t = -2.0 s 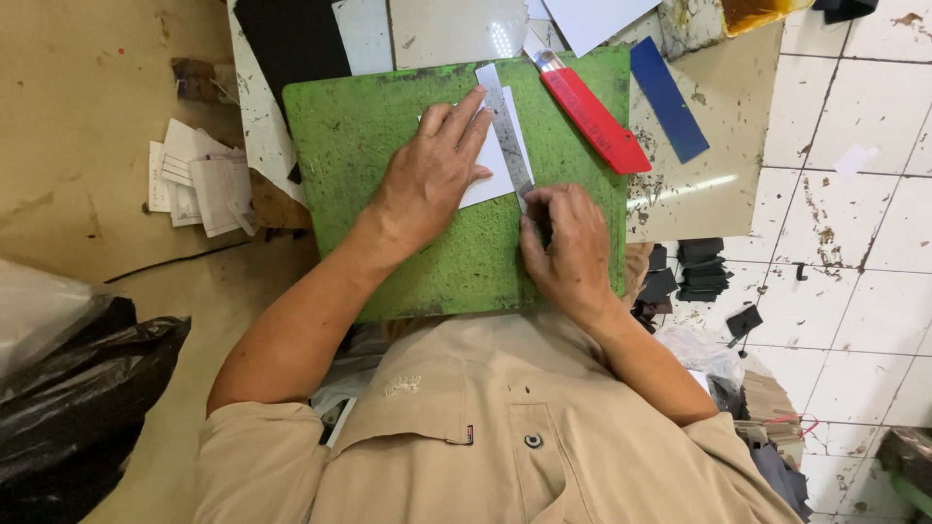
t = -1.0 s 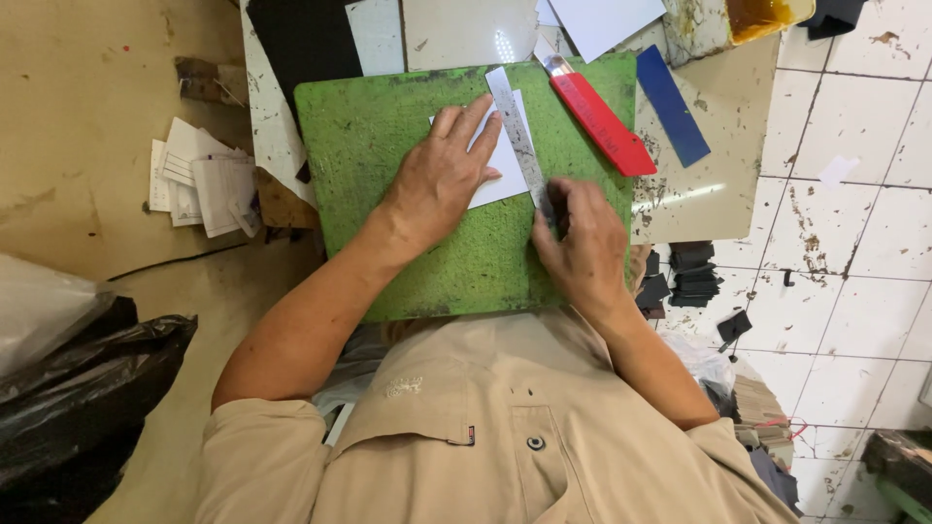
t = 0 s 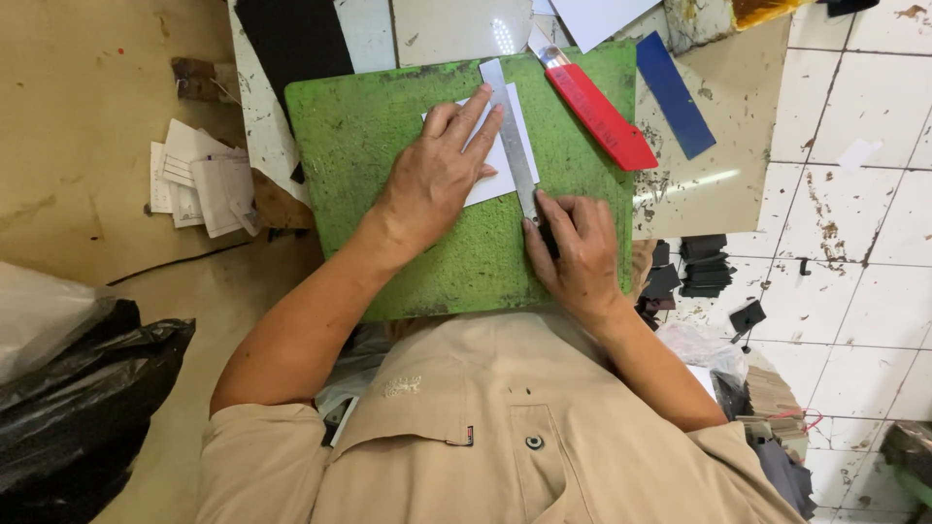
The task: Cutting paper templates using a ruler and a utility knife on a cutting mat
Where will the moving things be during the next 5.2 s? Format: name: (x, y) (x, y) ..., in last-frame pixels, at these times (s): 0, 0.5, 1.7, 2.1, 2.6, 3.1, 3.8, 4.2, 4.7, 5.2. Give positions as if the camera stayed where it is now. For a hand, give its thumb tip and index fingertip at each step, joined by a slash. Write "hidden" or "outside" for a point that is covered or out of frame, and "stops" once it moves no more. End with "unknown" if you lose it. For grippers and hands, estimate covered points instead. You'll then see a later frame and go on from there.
red utility knife: (593, 106) (593, 106) (593, 106) (593, 106) (593, 106) (593, 106) (593, 106) (593, 106) (556, 161) (539, 148)
left hand: (492, 172)/(500, 108) (489, 170)/(501, 106) (486, 169)/(498, 103) (486, 169)/(498, 104) (489, 169)/(499, 103) (490, 169)/(499, 109) (516, 179)/(499, 110) (519, 186)/(498, 111) stops
right hand: (528, 221)/(540, 192) (532, 219)/(542, 191) (529, 225)/(540, 198) (532, 225)/(542, 198) (533, 223)/(541, 196) (529, 222)/(534, 199) (527, 220)/(531, 199) (570, 154)/(607, 100) (548, 195)/(565, 134) (534, 189)/(538, 128)

